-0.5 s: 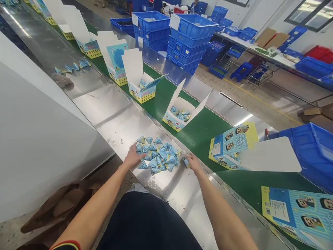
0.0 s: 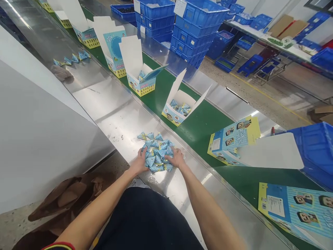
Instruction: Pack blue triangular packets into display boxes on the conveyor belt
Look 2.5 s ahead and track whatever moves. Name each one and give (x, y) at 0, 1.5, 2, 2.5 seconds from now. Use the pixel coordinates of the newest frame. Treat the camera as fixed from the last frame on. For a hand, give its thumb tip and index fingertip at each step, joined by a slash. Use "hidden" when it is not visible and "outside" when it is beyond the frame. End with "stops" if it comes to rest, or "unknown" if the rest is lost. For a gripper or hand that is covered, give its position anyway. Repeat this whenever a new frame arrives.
pile of blue triangular packets: (157, 153) (203, 219) stops
small bunch of blue triangular packets: hidden (168, 149) (176, 157) (198, 191)
left hand: (148, 170)/(146, 148) (159, 148)/(155, 133) (166, 162)/(174, 147) (184, 196)/(193, 182)
right hand: (165, 156)/(171, 147) (183, 163)/(189, 152) (177, 166)/(181, 150) (201, 197)/(202, 179)

